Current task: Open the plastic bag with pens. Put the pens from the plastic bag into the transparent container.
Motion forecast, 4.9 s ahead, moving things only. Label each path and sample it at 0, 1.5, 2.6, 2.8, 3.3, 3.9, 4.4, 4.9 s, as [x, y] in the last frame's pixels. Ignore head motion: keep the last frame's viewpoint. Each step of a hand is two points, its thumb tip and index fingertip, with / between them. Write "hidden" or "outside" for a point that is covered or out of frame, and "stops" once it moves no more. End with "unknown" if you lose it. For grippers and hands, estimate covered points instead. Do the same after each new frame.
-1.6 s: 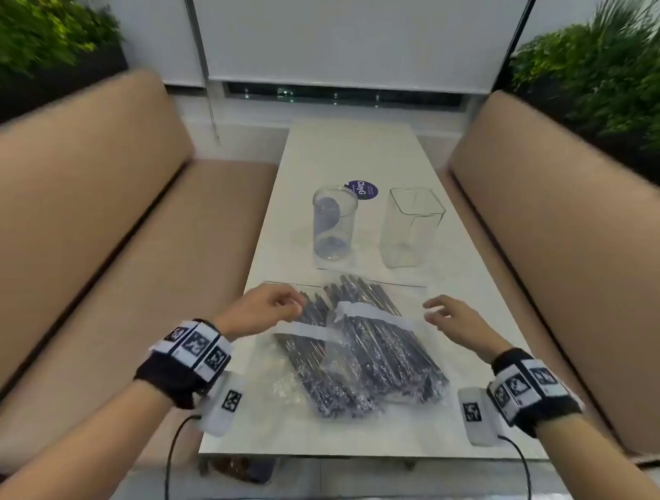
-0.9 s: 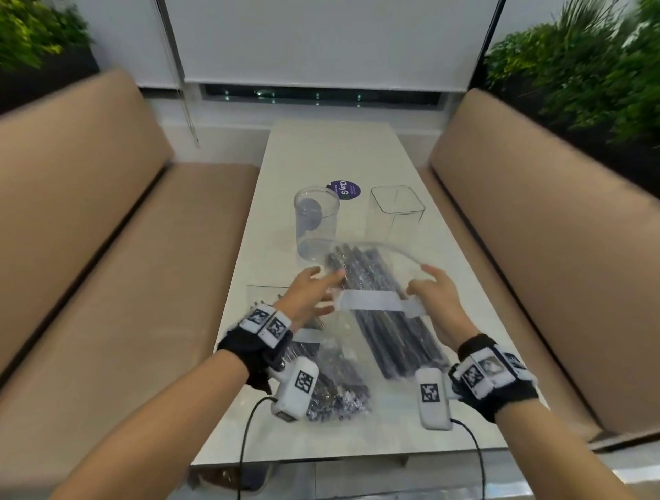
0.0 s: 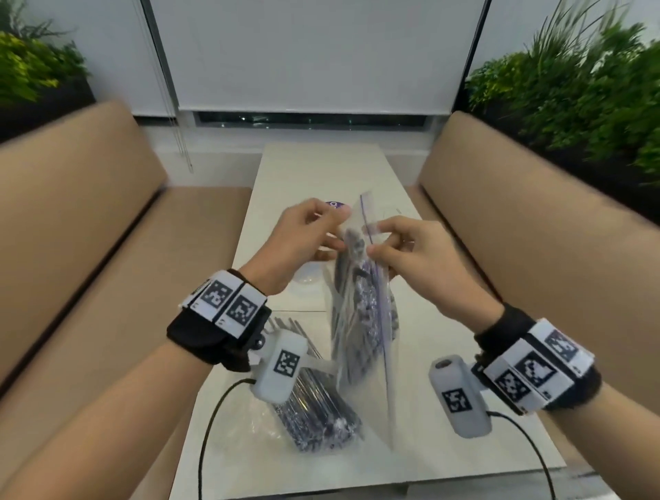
clear zip bag of pens: [363, 309] [353, 320] [361, 318] [366, 295] [382, 285] [366, 293] [363, 308] [366, 297]
left hand: [348, 209]/[341, 219] [342, 239]/[349, 247] [337, 327]/[354, 242] [341, 306]/[347, 212] [339, 297]/[350, 214] [358, 291]/[339, 239] [331, 280]/[328, 255] [360, 302]/[372, 257]
right hand: [370, 248]/[362, 237] [372, 260]/[379, 248] [423, 311]/[402, 318] [407, 261]/[402, 260] [446, 234]/[437, 251] [414, 243]/[404, 254] [409, 274]/[398, 285] [383, 251]/[378, 254]

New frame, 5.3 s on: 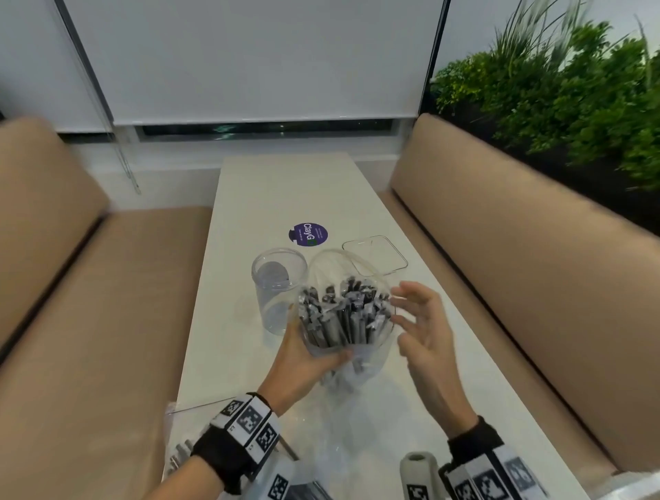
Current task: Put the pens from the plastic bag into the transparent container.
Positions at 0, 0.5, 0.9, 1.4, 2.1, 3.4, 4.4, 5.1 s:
clear zip bag of pens: [344, 335] [337, 344] [343, 322] [319, 323] [320, 323] [329, 329] [327, 318] [322, 316]
bunch of wrapped dark pens: hidden [374, 328] [404, 239] [432, 189] [442, 174] [386, 242] [386, 242] hidden
bunch of wrapped dark pens: hidden hidden hidden hidden hidden [372, 280] [434, 155] [380, 243]
left hand: [356, 351]/[326, 303] [338, 382]/[330, 324] [338, 330]/[332, 290] [322, 333]/[304, 295] [317, 330]/[292, 313] [322, 336]/[316, 301] [309, 329]/[309, 304] [312, 326]/[305, 301]
right hand: [400, 341]/[394, 292] [350, 336]/[353, 320] [382, 238]/[384, 243] [443, 162]/[449, 163] [452, 143]/[463, 143] [357, 259]/[357, 251] [428, 127]/[428, 130] [377, 218]/[384, 191]

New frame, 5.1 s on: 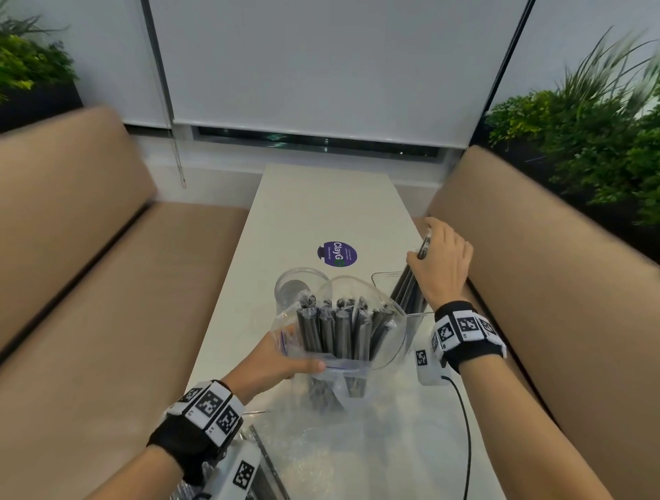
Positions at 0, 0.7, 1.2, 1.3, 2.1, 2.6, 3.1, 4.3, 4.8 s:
clear zip bag of pens: [340, 353] [335, 366] [341, 354] [342, 354] [340, 354] [338, 353] [330, 364] [348, 348] [344, 346]
bunch of wrapped dark pens: [412, 280] [417, 294] hidden hidden hidden hidden hidden hidden hidden
bunch of wrapped dark pens: hidden [369, 341] [419, 292] [455, 245] [408, 287] [407, 289] [416, 292] hidden hidden
bunch of wrapped dark pens: hidden hidden hidden hidden hidden hidden [355, 344] [492, 187] [412, 270]
left hand: [328, 361]/[325, 333] [325, 376]/[333, 349] [335, 360]/[337, 333] [332, 358]/[334, 335] [327, 363]/[323, 340] [326, 363]/[323, 338] [325, 375]/[329, 348] [330, 368]/[328, 346] [329, 367]/[328, 345]
right hand: [413, 254]/[426, 226] [349, 332]/[358, 304] [420, 235]/[415, 250] [468, 182]/[462, 201] [396, 263]/[402, 255] [397, 263]/[392, 262] [340, 345]/[353, 303] [503, 130]/[520, 121] [405, 252]/[432, 232]

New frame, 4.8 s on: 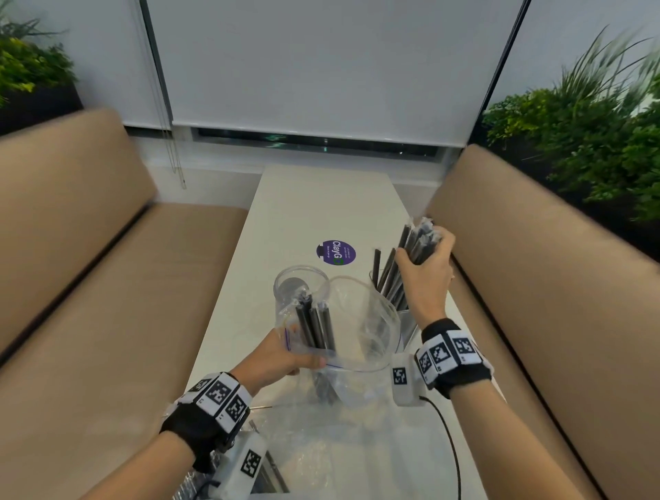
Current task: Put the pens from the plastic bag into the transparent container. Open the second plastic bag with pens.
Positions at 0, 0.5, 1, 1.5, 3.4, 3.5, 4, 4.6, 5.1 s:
clear zip bag of pens: [342, 342] [342, 343] [356, 336] [352, 342] [360, 432] stops
bunch of wrapped dark pens: [408, 266] [409, 285] [409, 285] hidden hidden hidden hidden hidden hidden
bunch of wrapped dark pens: [317, 338] [315, 339] [325, 338] [446, 212] [391, 291] hidden hidden hidden hidden
left hand: [327, 361]/[326, 341] [324, 361]/[324, 340] [332, 369]/[341, 345] [327, 339]/[328, 322] unknown
right hand: [402, 248]/[428, 229] [411, 238]/[403, 223] [300, 337]/[311, 322] [459, 165]/[460, 169] unknown

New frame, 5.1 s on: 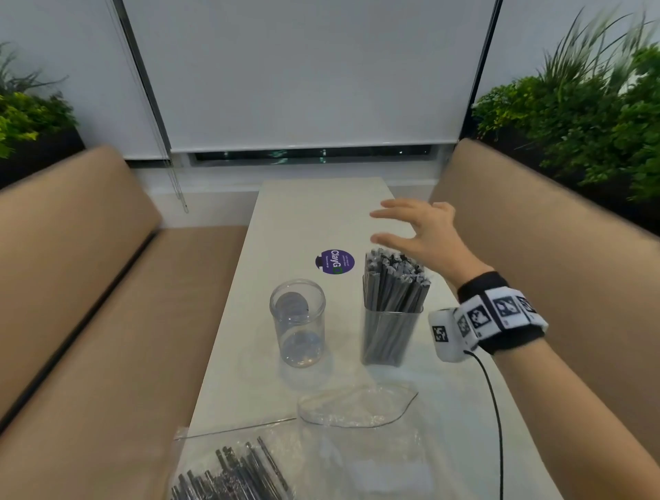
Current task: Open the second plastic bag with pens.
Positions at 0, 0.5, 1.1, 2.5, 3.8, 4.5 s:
clear zip bag of pens: [369, 441] [422, 474] outside [509, 483] stops
clear zip bag of thin pens: [237, 469] [237, 469] outside hidden hidden hidden

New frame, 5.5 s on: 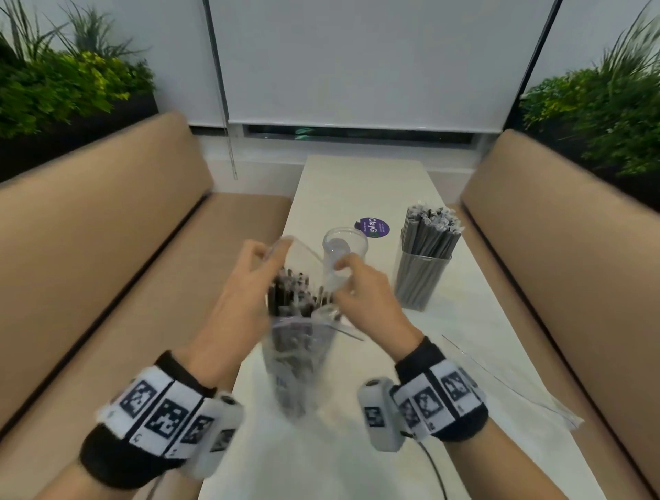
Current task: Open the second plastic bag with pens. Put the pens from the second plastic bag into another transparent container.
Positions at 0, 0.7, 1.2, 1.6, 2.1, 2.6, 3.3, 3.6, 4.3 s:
clear zip bag of thin pens: [301, 330] [318, 330] [322, 328] [326, 331] [322, 336] [303, 286] [292, 273] [289, 275] [296, 273]
bunch of thin black pens: hidden hidden hidden hidden hidden hidden hidden [311, 246] [328, 223]
left hand: [284, 296]/[295, 240] [289, 361]/[298, 269] [262, 312]/[282, 270] [275, 314]/[284, 309] [292, 342]/[303, 272] [307, 313]/[307, 304] [310, 304]/[305, 272] [308, 300]/[302, 277] [305, 281]/[303, 252]
right hand: [338, 289]/[334, 266] [361, 294]/[348, 313] [385, 291]/[370, 304] [381, 290]/[344, 306] [361, 271]/[317, 292] [360, 245]/[362, 238] [312, 248]/[314, 241] [303, 256]/[306, 243] [310, 243]/[310, 228]

